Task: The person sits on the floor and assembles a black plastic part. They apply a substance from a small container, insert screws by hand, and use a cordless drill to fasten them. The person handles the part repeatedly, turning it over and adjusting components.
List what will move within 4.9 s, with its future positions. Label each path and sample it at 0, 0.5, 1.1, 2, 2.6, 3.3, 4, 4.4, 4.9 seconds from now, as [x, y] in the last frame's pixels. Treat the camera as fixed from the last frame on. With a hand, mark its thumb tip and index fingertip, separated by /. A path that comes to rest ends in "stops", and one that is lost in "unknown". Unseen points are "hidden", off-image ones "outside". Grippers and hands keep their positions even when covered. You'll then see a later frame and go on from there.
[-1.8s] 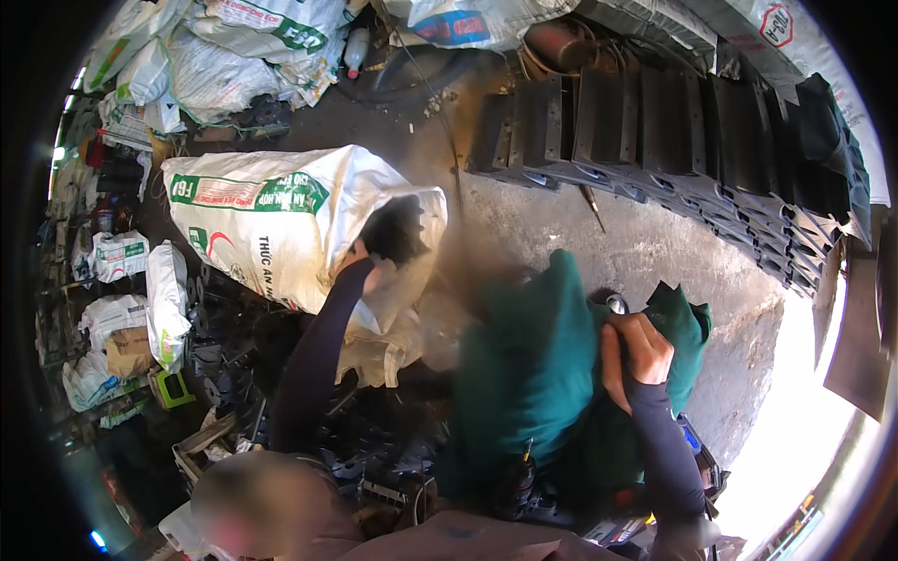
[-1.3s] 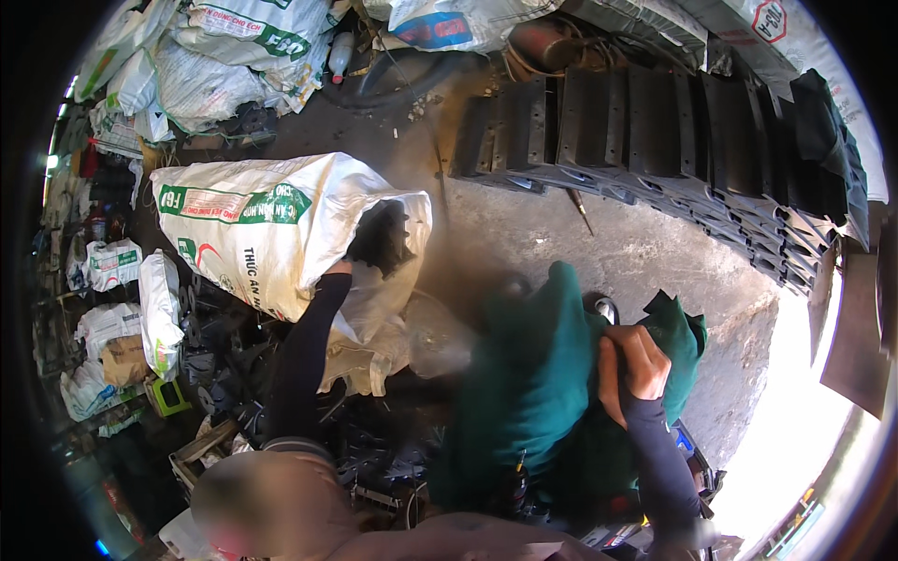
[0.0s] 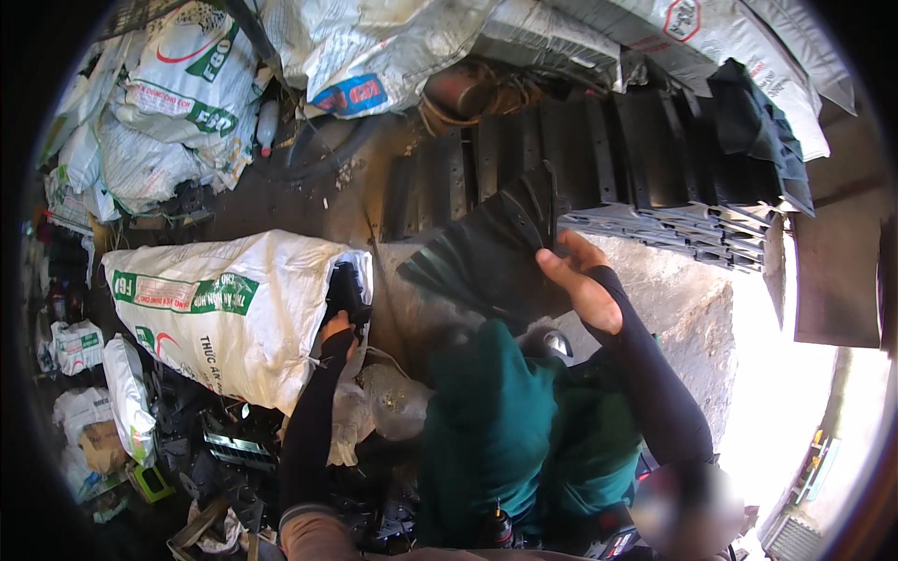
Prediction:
black ribbed triangular plastic half: [491, 250] [675, 350] [592, 428] [599, 446] [603, 444] [597, 435] [590, 426] stops
black ribbed triangular plastic half: [345, 292] [370, 332] [414, 453] [385, 366] [377, 339] [404, 510] [484, 454] [359, 444] [330, 430]
yellow utility knife: [633, 512] [633, 512] [633, 512] [633, 512] [633, 512] [633, 512] [633, 512] [640, 502] [648, 490]
left hand: [351, 323]/[345, 322] [310, 409]/[316, 379] [388, 528]/[381, 468] [404, 382]/[396, 378] [394, 355]/[385, 360] outside/[366, 542] [457, 474]/[463, 421] [421, 429]/[418, 382] [383, 411]/[374, 369]
right hand: [543, 257]/[552, 246] [703, 371]/[694, 344] [632, 433]/[641, 407] [644, 443]/[647, 421] [650, 446]/[645, 417] [594, 492]/[635, 442] [683, 493]/[695, 482] [668, 490]/[664, 492] [634, 505]/[633, 506]

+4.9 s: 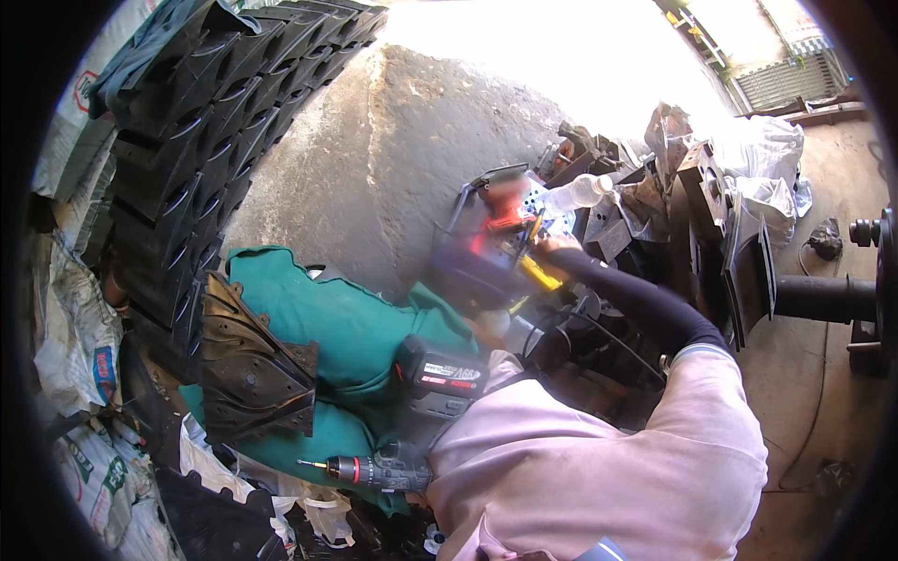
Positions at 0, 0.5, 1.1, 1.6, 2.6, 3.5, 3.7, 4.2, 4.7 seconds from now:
black ribbed triangular plastic half: [253, 365] [253, 365] [253, 365] [253, 365] hidden [248, 455] [263, 384] [253, 355] [315, 411]
black ribbed triangular plastic half: [217, 519] [225, 517] [234, 489] [283, 485] [312, 460] [275, 273] [276, 277] [269, 280] hidden
yellow utility knife: [533, 231] [543, 252] [318, 335] [234, 488] [201, 432] [329, 207] [337, 189] [313, 304] [229, 421]
left hand: [211, 487]/[200, 472] [220, 529]/[209, 518] [248, 545]/[222, 554] outside/[204, 538] [248, 545]/[216, 498] [229, 529]/[226, 495] [216, 440]/[224, 408] [197, 456]/[225, 433] [208, 484]/[203, 424]
right hand: [533, 260]/[539, 258] [545, 295]/[554, 277] [300, 372]/[243, 347] [241, 524]/[178, 503] [202, 465]/[153, 429] [270, 229]/[268, 210] [278, 228]/[269, 197] [262, 368]/[237, 307] [228, 467]/[154, 397]

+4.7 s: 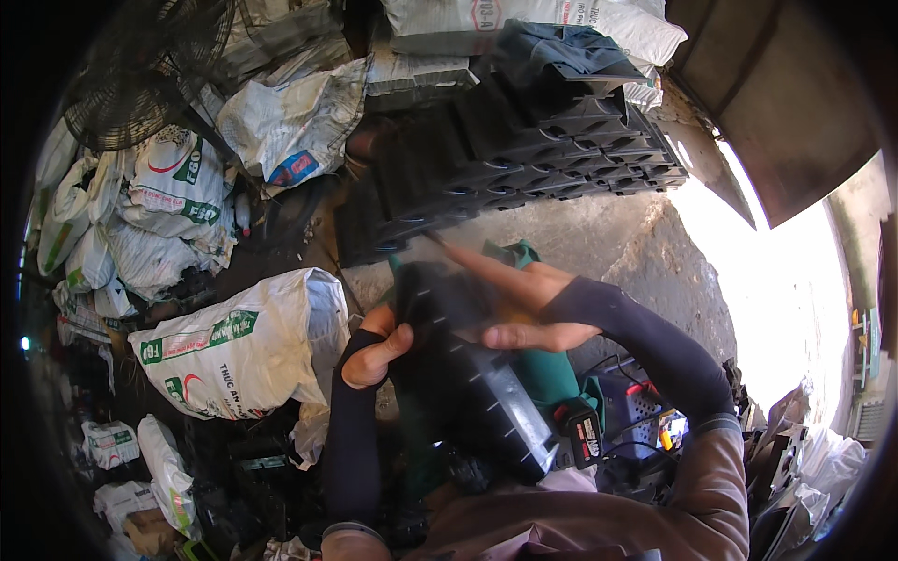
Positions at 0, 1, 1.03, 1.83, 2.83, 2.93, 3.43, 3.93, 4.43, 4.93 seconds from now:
black ribbed triangular plastic half: [470, 379] [458, 402] [460, 400] [321, 343] [338, 336] [363, 328] [514, 268] [580, 269] [486, 261] [451, 287]
black ribbed triangular plastic half: hidden hidden hidden [453, 317] [453, 317] [453, 317] [448, 317] [442, 317] [416, 292] [453, 275]
yellow utility knife: [484, 323] hidden hidden [665, 415] [667, 434] hidden hidden hidden [647, 435] [647, 435]
left hand: [405, 329]/[429, 299] [403, 358]/[423, 331] [402, 358]/[421, 332] [264, 342]/[256, 314] [273, 340]/[269, 323] [299, 333]/[294, 316] [421, 302]/[452, 303] [400, 338]/[391, 332] [391, 292]/[423, 285] [435, 306]/[434, 293]
right hand: [490, 343]/[462, 250] [467, 342]/[442, 288] [465, 333]/[444, 284] [637, 440]/[647, 425] [639, 420]/[645, 411] [639, 394]/[644, 384] [554, 367]/[560, 306] [656, 285]/[637, 262] [524, 363]/[505, 347] [478, 366]/[464, 363]

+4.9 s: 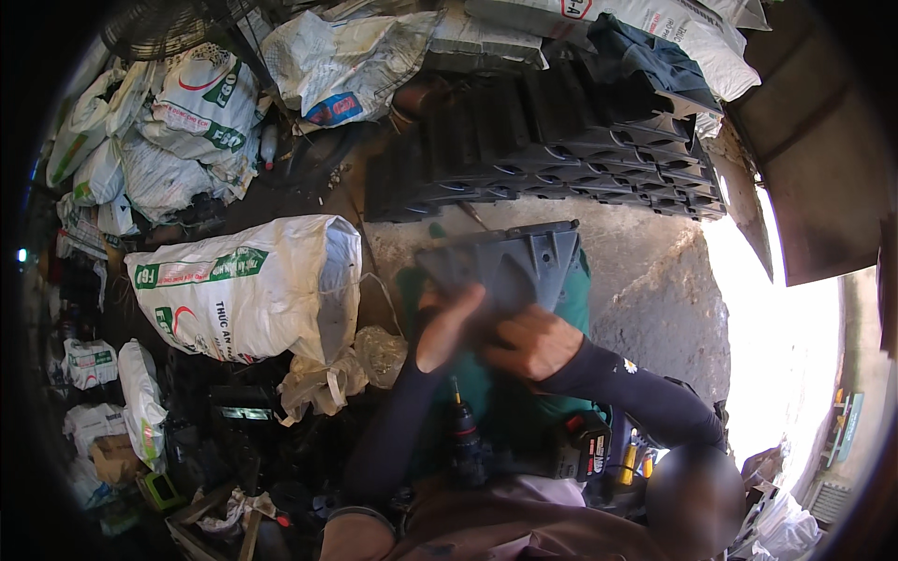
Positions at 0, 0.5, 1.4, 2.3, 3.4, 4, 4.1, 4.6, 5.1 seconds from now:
black ribbed triangular plastic half: [502, 273] [517, 279] [506, 280] [511, 277] [538, 315] [501, 296] [492, 286] [493, 299] [499, 297]
black ribbed triangular plastic half: [502, 259] [516, 265] [506, 266] [511, 267] [507, 295] [498, 276] [491, 270] [494, 284] [499, 281]
cordless drill: [469, 452] [469, 452] [469, 452] [469, 452] [469, 452] [469, 452] [469, 452] [475, 462] [656, 327]
left hand: [478, 289]/[478, 274] [479, 292]/[476, 278] [478, 297]/[476, 275] [474, 300]/[470, 281] [481, 353]/[484, 323] [458, 291]/[456, 274] [458, 288]/[457, 272] [458, 290]/[436, 280] [466, 297]/[425, 306]
right hand: [511, 362]/[498, 356] [520, 365]/[504, 353] [507, 364]/[494, 358] [515, 375]/[511, 338] [623, 247]/[580, 229] [581, 267]/[574, 269] [544, 366]/[549, 339] [508, 483]/[496, 433] [701, 322]/[720, 314]

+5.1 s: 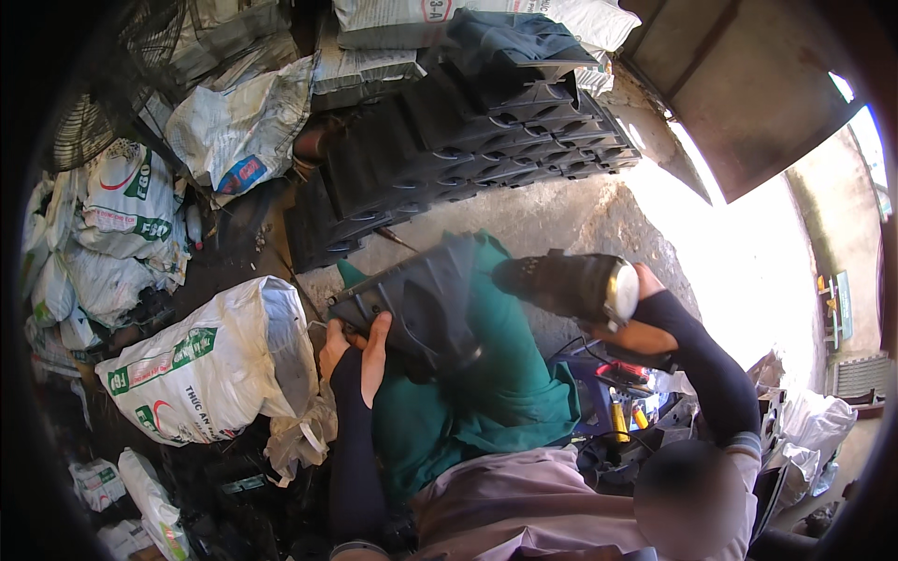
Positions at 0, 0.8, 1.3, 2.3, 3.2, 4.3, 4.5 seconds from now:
cordless drill: [575, 285] [530, 249] [553, 255] [523, 311] [487, 252] [530, 364] [522, 369]
left hand: [386, 315]/[355, 334] [386, 314]/[350, 325] [382, 314]/[352, 332] [378, 316]/[357, 316] [382, 311]/[350, 321] [375, 312]/[361, 305] [373, 312]/[361, 305]
right hand: [624, 264]/[641, 250] [556, 277]/[550, 246] [569, 304]/[565, 275] [559, 341]/[545, 314] [523, 281]/[523, 255] [555, 389]/[539, 348] [550, 389]/[535, 350]

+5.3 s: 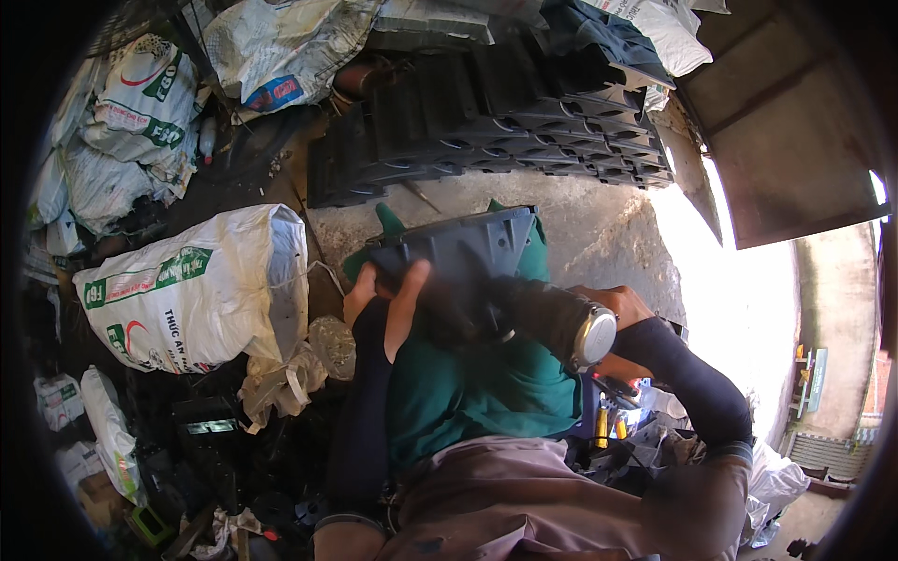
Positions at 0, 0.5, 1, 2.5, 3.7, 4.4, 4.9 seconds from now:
cordless drill: [564, 323] [559, 315] [560, 356] [535, 339] [494, 283] [535, 372] [515, 380]
left hand: [419, 269]/[394, 261] [422, 266]/[398, 262] [425, 266]/[400, 266] [422, 264]/[400, 256] [406, 258]/[394, 279] [422, 260]/[406, 269] [422, 255]/[403, 259]
right hand: [576, 354]/[557, 310] [580, 353]/[567, 311] [569, 382]/[561, 345] [550, 365]/[537, 317] [533, 302]/[505, 282] [541, 405]/[528, 349] [528, 403]/[521, 360]

